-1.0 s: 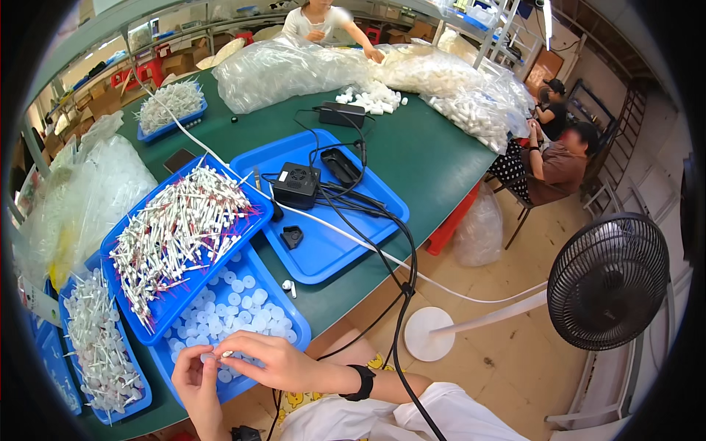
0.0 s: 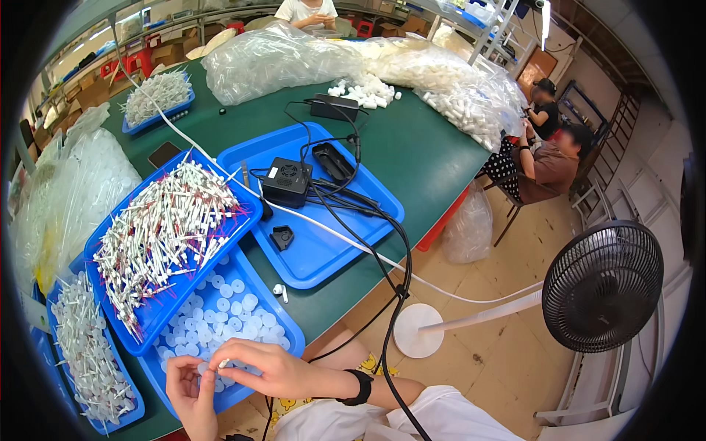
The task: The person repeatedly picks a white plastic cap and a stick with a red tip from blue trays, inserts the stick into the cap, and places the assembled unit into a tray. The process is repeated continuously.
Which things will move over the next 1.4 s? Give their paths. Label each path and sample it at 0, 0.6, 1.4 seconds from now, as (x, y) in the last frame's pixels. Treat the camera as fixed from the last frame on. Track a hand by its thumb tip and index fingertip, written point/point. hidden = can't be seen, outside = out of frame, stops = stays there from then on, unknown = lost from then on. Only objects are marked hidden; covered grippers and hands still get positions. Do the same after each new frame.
translucent white plastic cap: (204, 368) (204, 369) (213, 386)
white stick with red tip: (223, 363) (224, 362) (234, 376)
left hand: (205, 368)/(200, 361) (207, 369)/(202, 358) (220, 389)/(204, 376)
right hand: (225, 374)/(218, 363) (226, 373)/(214, 361) (228, 384)/(226, 376)

